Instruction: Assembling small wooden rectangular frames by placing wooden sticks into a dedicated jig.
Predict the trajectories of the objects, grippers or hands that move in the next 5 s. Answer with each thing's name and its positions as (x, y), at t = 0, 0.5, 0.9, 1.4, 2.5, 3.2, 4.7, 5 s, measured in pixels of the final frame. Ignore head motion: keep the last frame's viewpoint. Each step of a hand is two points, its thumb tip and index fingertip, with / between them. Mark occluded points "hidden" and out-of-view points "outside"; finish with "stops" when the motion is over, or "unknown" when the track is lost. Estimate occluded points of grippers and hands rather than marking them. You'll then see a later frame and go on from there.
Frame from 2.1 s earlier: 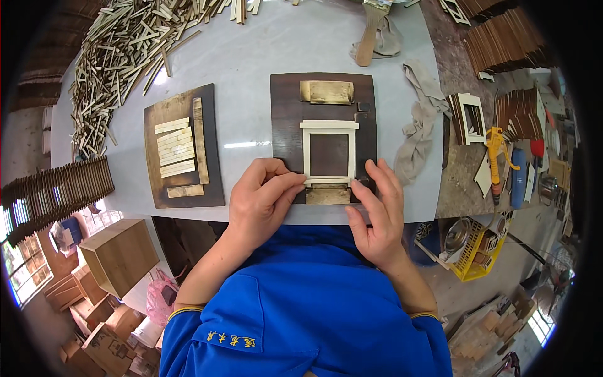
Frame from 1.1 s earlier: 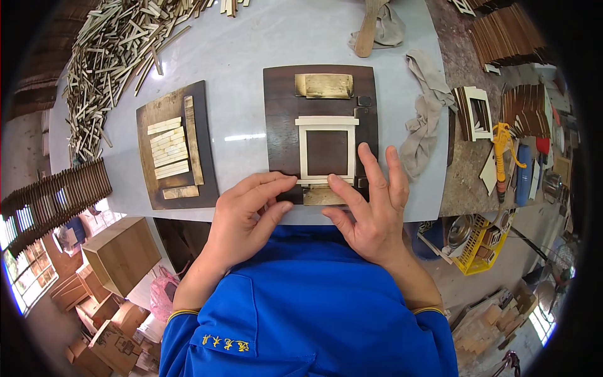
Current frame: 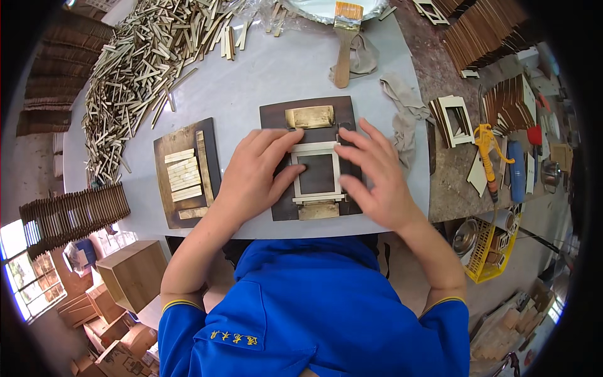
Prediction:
small wooden frame: (316, 172) (317, 172) (317, 172) (305, 157) (18, 231) (29, 219) hidden hidden
small wooden frame: (457, 121) (457, 121) (457, 121) (453, 109) (427, 73) (280, 151) (266, 174) (266, 174)
thin wooden stick: (318, 198) (318, 197) (321, 196) (311, 182) (32, 244) (35, 234) hidden hidden
left hand: (298, 166)/(301, 137) (304, 157)/(308, 132) (292, 172)/(277, 176) (278, 157)/(269, 168) (15, 245)/(22, 254) (28, 231)/(32, 241) unknown
right hand: (340, 180)/(336, 150) (339, 158)/(323, 144) (339, 165)/(326, 144) (438, 132)/(444, 112) (430, 93)/(427, 77) (302, 163)/(287, 149) (216, 181)/(214, 180) (202, 187)/(204, 185)

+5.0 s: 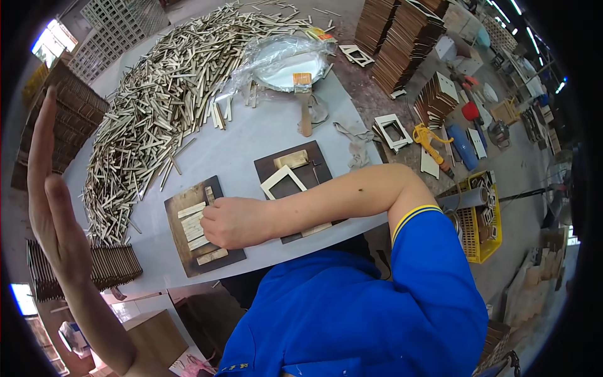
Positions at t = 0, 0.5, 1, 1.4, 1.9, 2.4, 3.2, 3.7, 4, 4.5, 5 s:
small wooden frame: (284, 187) (284, 187) (282, 189) (281, 191) (297, 193) (303, 189) (302, 192) stops
thin wooden stick: (191, 209) (191, 209) (191, 209) (191, 209) (197, 211) (179, 204) (297, 195) (299, 182) (295, 178) stops
left hand: (58, 182)/(54, 108) (376, 174)/(370, 153) (213, 152)/(230, 133) (174, 221)/(171, 208) (186, 218)/(183, 212) (180, 221)/(176, 212) (286, 210)/(286, 199) (285, 197)/(284, 186) (280, 191)/(281, 182) (276, 190)/(277, 180) (276, 206)/(273, 186)
right hand: (218, 231)/(219, 229) (215, 237)/(212, 233) (262, 206)/(257, 203) (311, 204)/(303, 196) (320, 213)/(317, 204) (320, 209)/(317, 198) (316, 211)/(313, 196) (318, 209)/(312, 173) (318, 210)/(306, 174) unknown

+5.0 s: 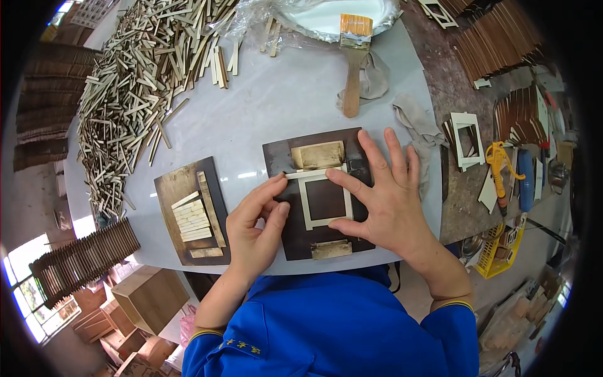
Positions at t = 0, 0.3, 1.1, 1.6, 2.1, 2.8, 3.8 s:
small wooden frame: (325, 199) (324, 198) (325, 193) (326, 207) (326, 210) stops
thin wooden stick: (312, 173) (317, 172) (321, 168) (323, 183) stops
thin wooden stick: (196, 237) (196, 237) (196, 237) (196, 237) (200, 234) (204, 231) (219, 245)
left hand: (285, 210)/(286, 184) (291, 211)/(292, 185) (328, 207)/(312, 165) (311, 238)/(313, 218) (217, 236)/(214, 222) (193, 241)/(187, 234) (204, 257)/(210, 238)
right hand: (338, 221)/(334, 173) (339, 220)/(340, 172) (335, 219)/(336, 168) (337, 246)/(338, 221) (282, 210)/(285, 186) (249, 266)/(231, 251) (254, 270)/(233, 250)

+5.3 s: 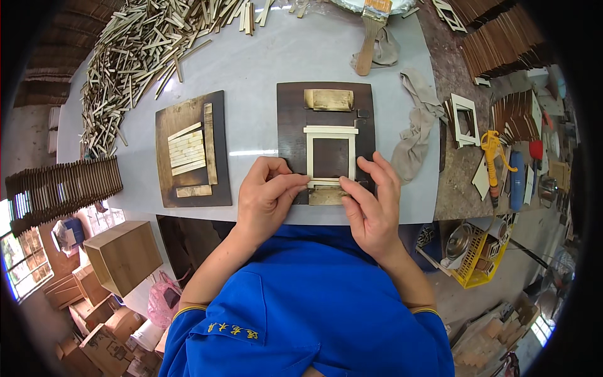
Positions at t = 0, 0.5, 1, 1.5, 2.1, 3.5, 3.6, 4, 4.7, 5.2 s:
small wooden frame: (331, 156) (331, 156) (331, 156) (331, 156) (331, 156) (327, 147) (324, 144) (299, 135) hidden hidden
small wooden frame: (464, 120) (464, 120) (464, 120) (464, 120) (464, 120) (464, 120) (464, 120) (464, 120) (468, 103) (436, 64)
thin wooden stick: (331, 130) (331, 130) (331, 130) (331, 130) (331, 130) (327, 124) (323, 122) (300, 113) hidden hidden
thin wooden stick: (326, 183) (324, 183) (323, 183) (328, 184) (329, 183) (328, 175) (324, 170) (302, 162) (24, 218) (17, 216)
left hand: (299, 187)/(305, 180) (297, 189)/(306, 182) (295, 200)/(303, 186) (311, 206)/(314, 177) (303, 189)/(307, 158) (300, 141)/(290, 147) (297, 135)/(288, 143) (271, 126)/(261, 137) unknown
right hand: (344, 198)/(342, 179) (332, 202)/(328, 181) (337, 196)/(334, 180) (342, 199)/(340, 179) (362, 188)/(360, 161) (360, 147)/(356, 118) (368, 146)/(368, 116) (421, 133)/(426, 109) (461, 115)/(465, 105) (432, 87)/(434, 72)

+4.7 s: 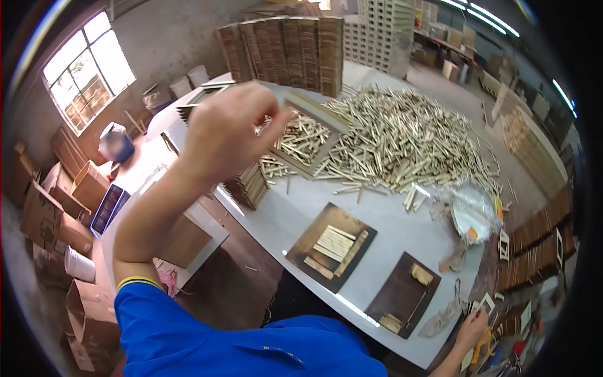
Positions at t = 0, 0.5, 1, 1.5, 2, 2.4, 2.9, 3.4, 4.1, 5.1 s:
small wooden frame: (305, 135) (206, 89) (211, 93) hidden hidden hidden hidden hidden hidden hidden
small wooden frame: (484, 307) (479, 277) (476, 276) (428, 201) (341, 217) (324, 227) (314, 246) (323, 253) (362, 272) (363, 274)
thin wooden stick: (318, 109) (215, 72) (225, 81) hidden hidden hidden hidden hidden hidden hidden
thin wooden stick: (291, 162) (196, 105) (201, 101) hidden hidden hidden hidden hidden hidden hidden
left hand: (281, 113)/(263, 120) (195, 82)/(185, 90) (206, 85)/(192, 94) (294, 238)/(284, 228) (332, 258)/(298, 235) (330, 258)/(307, 232) (323, 259)/(306, 232) (325, 256)/(310, 230) (320, 255)/(304, 231) (322, 253)/(304, 228)
right hand: (476, 314)/(482, 308) (469, 290)/(475, 281) (467, 288)/(472, 278) (429, 216)/(428, 208) (349, 230)/(344, 221) (334, 242)/(327, 233) (323, 260)/(316, 253) (334, 270)/(329, 263) (361, 286)/(360, 280) (360, 290)/(359, 284)

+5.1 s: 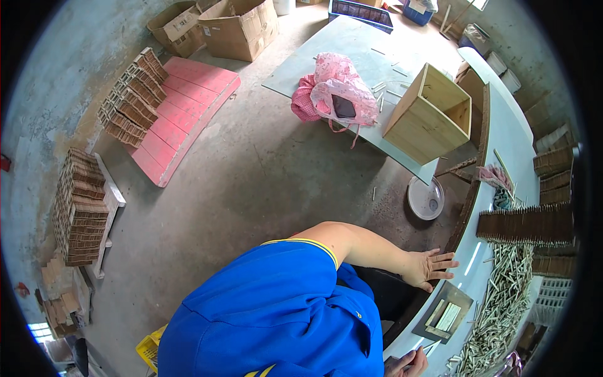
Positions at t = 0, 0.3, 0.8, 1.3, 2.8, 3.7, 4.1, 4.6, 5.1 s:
small wooden frame: (429, 350) outside outside outside (390, 374) stops
thin wooden stick: hidden hidden (453, 317) (452, 316) (394, 376) stops
left hand: (426, 292)/(451, 276) (431, 277)/(448, 272) (457, 284)/(464, 285) (456, 296)/(459, 298) (398, 363)/(400, 368) (402, 363)/(404, 369) (404, 361)/(406, 367) (401, 361)/(407, 367) (394, 364)/(403, 369)
right hand: (415, 350)/(420, 348) (403, 374)/(412, 371) (373, 376)/outside (376, 368)/(385, 372) (373, 373)/outside (371, 372)/outside (369, 370)/outside stops

